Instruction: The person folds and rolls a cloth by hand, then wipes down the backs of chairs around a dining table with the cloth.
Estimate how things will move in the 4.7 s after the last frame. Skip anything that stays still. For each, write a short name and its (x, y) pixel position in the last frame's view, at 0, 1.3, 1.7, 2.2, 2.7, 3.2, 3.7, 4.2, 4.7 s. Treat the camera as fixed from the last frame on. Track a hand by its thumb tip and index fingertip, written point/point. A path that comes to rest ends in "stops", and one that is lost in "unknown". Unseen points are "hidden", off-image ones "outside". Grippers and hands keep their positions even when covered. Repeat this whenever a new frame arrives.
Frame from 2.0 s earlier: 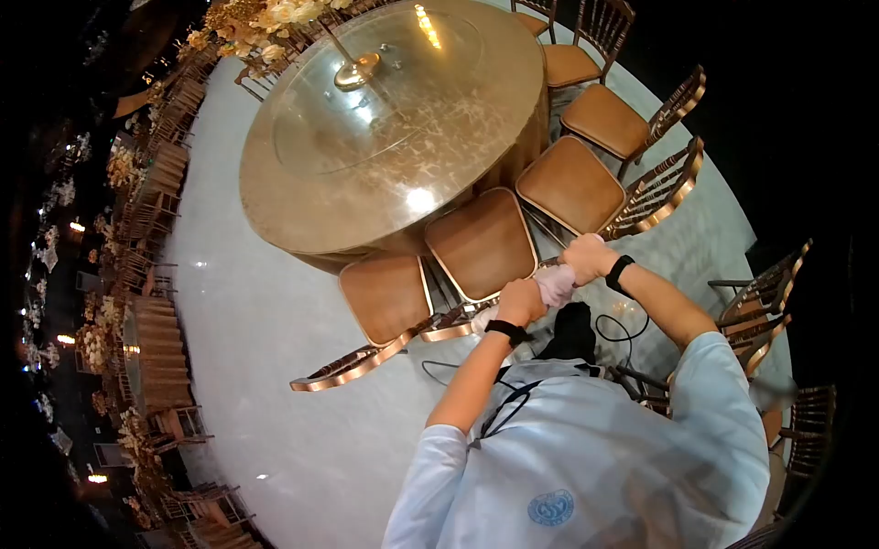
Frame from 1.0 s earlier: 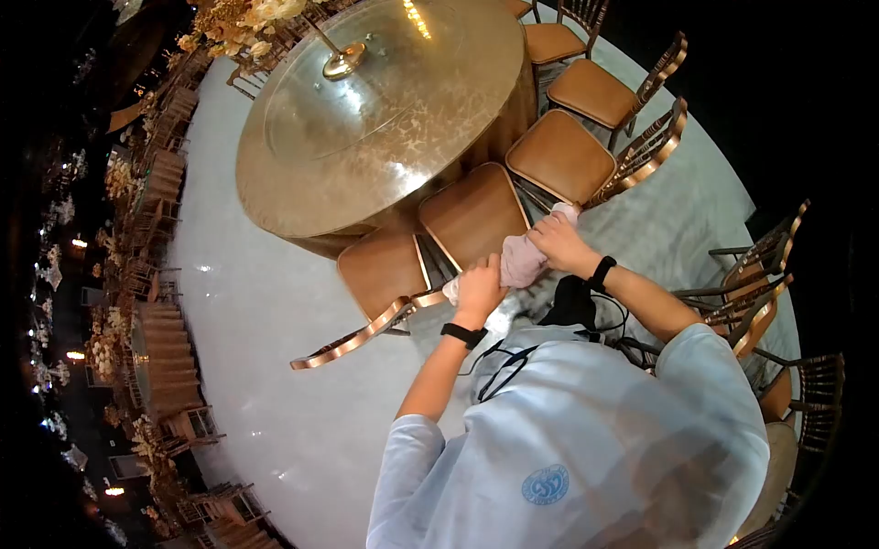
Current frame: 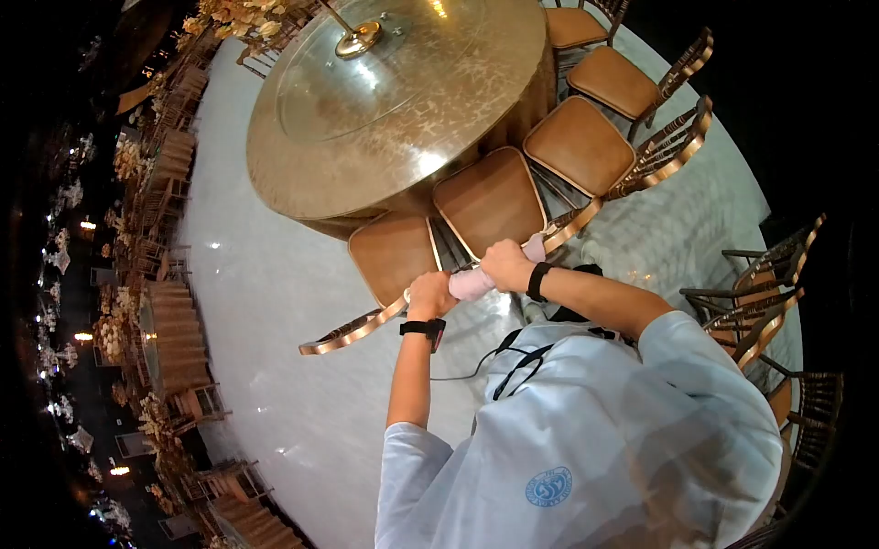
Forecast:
pink cloth: (470, 283) (492, 276) (506, 266) (564, 237) (581, 212) (621, 181) (667, 164) (672, 163) (681, 146)
left hand: (455, 299)/(449, 284) (484, 304)/(460, 267) (496, 299)/(470, 261) (536, 282)/(529, 235) (555, 262)/(553, 213) (594, 232)/(588, 180) (648, 210)/(641, 166) (649, 207)/(649, 163) (666, 195)/(659, 153)
right hand: (499, 281)/(497, 271) (517, 262)/(529, 242) (527, 239)/(525, 230) (595, 193)/(597, 186) (602, 165)/(605, 158) (628, 136)/(628, 136) (679, 126)/(676, 123) (684, 130)/(682, 128) (683, 113)/(673, 106)

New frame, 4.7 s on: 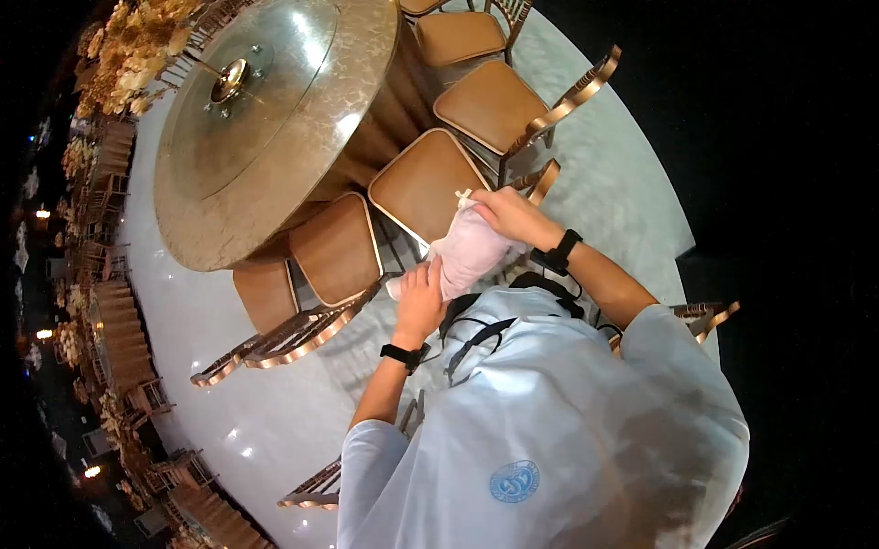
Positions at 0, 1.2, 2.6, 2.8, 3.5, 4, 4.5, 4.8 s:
pink cloth: (468, 248) (484, 243) (463, 264) (465, 264) (492, 237) (492, 242) (504, 234) (522, 212)
left hand: (445, 299)/(437, 256) (481, 267)/(461, 254) (448, 293)/(432, 271) (445, 289)/(429, 262) (483, 266)/(464, 238) (479, 263)/(473, 256) (504, 264)/(486, 230) (511, 250)/(497, 217)
right hand: (477, 209)/(466, 198) (508, 254)/(499, 225) (499, 257)/(495, 235) (497, 256)/(494, 234) (519, 223)/(515, 213) (523, 225)/(518, 218) (524, 222)/(511, 210) (545, 187)/(528, 177)

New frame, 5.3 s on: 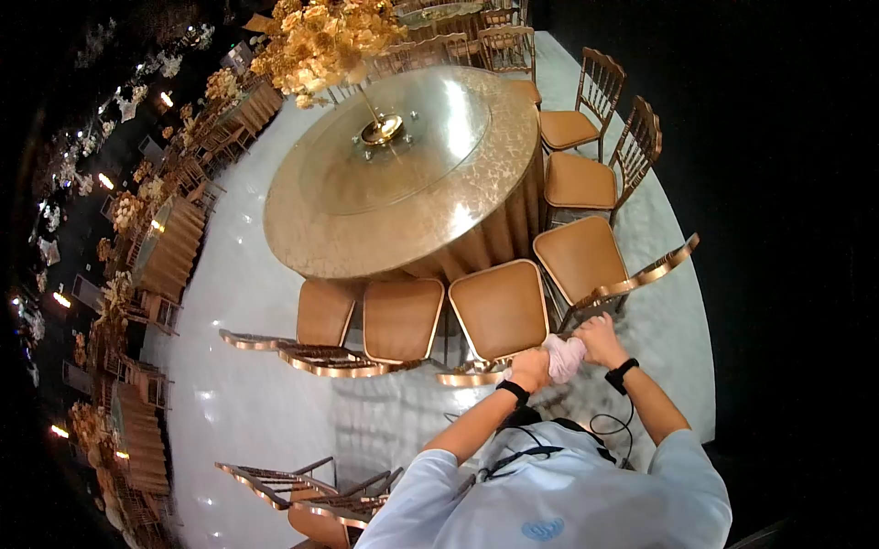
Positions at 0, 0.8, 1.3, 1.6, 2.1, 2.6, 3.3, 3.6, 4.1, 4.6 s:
pink cloth: (562, 357) (579, 340) (636, 290) (647, 272) (633, 284) (639, 283) (642, 281) (640, 285) stops
left hand: (544, 372)/(540, 364) (549, 375)/(543, 353) (619, 324)/(602, 302) (621, 303)/(608, 285) (612, 309)/(597, 288) (619, 306)/(609, 280) (616, 316)/(614, 284) (614, 309)/(605, 287) (613, 306)/(603, 295) (627, 304)/(613, 291)
right hand: (585, 351)/(577, 339) (612, 313)/(605, 311) (669, 276)/(658, 259) (676, 257)/(665, 237) (664, 269)/(649, 261) (669, 268)/(658, 263) (671, 263)/(658, 256) (674, 271)/(662, 257) (657, 287)/(651, 276) (659, 281)/(652, 278)

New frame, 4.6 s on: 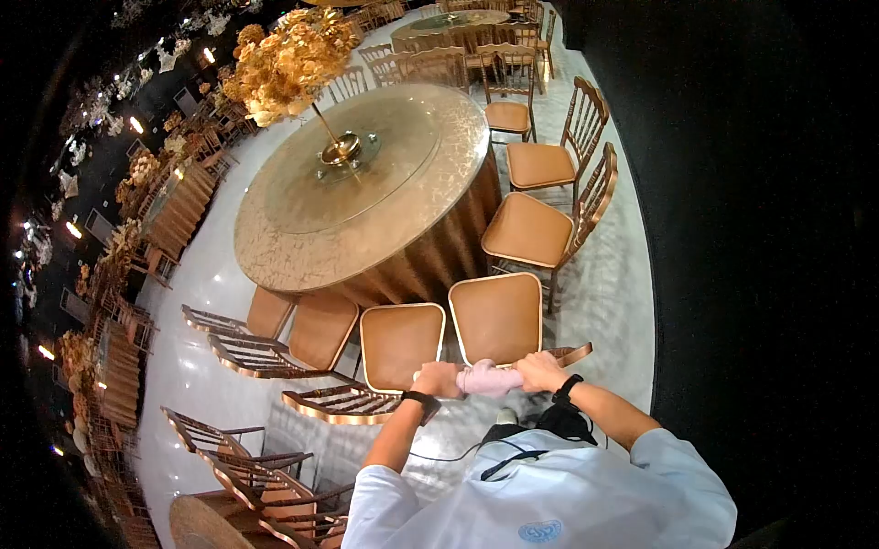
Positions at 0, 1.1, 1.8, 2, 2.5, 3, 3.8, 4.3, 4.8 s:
pink cloth: (486, 379) (487, 380) (497, 380) (498, 381) stops
left hand: (464, 396)/(463, 375) (464, 396)/(461, 377) (460, 392)/(469, 365) (477, 398)/(478, 368) (483, 397)/(483, 381) (485, 392)/(484, 368) stops
right hand: (522, 382)/(517, 374) (528, 385)/(521, 376) (535, 382)/(526, 365) (533, 379)/(528, 368) (533, 382)/(529, 375) (529, 381)/(525, 368) (485, 463)/(488, 461) (497, 499)/(485, 486) (484, 509)/(460, 495)

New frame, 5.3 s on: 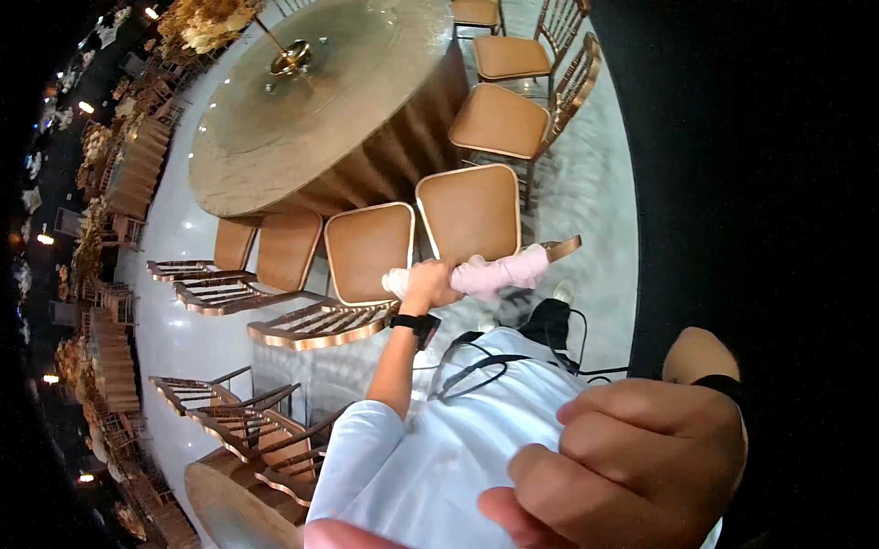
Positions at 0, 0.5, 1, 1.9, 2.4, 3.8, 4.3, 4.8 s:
pink cloth: (481, 276) (483, 276) (482, 275) (479, 275) (504, 270) (520, 266) (497, 271) (489, 274)
left hand: (461, 295)/(458, 268) (459, 297)/(456, 268) (458, 295)/(454, 268) (458, 296)/(456, 266) (492, 293)/(490, 264) (507, 284)/(500, 272) (479, 280)/(461, 270) (435, 250)/(436, 254)
right hand: (450, 483)/(416, 477) (492, 490)/(481, 516) (464, 432)/(419, 407) (503, 287)/(508, 264) (542, 276)/(530, 255) (544, 266)/(546, 250) stops

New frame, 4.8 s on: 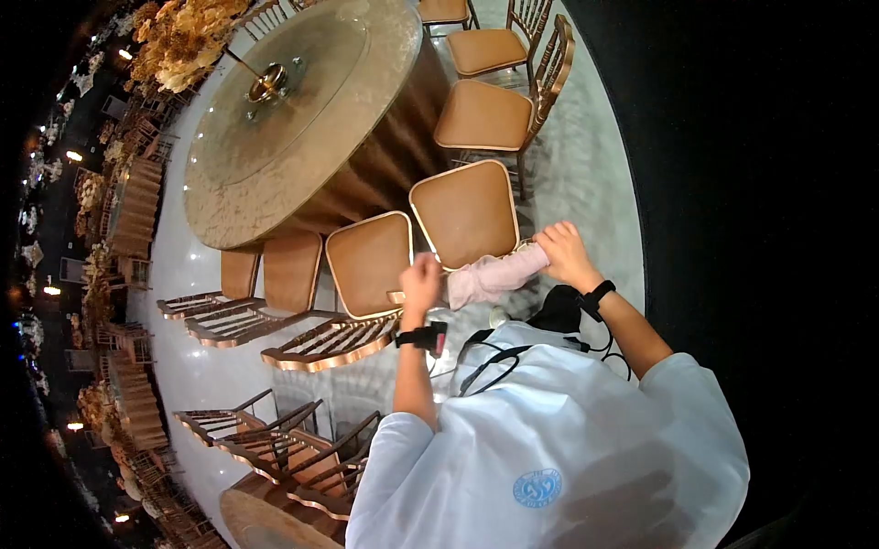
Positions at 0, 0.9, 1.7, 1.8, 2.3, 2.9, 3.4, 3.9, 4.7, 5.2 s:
left hand: (431, 258)/(433, 262) (328, 344)/(329, 344) (329, 345)/(331, 346) (329, 345)/(330, 346) (328, 345)/(329, 346) (328, 345)/(329, 345) (435, 289)/(417, 265) (475, 302)/(460, 275) (453, 286)/(442, 264) (482, 296)/(472, 274)

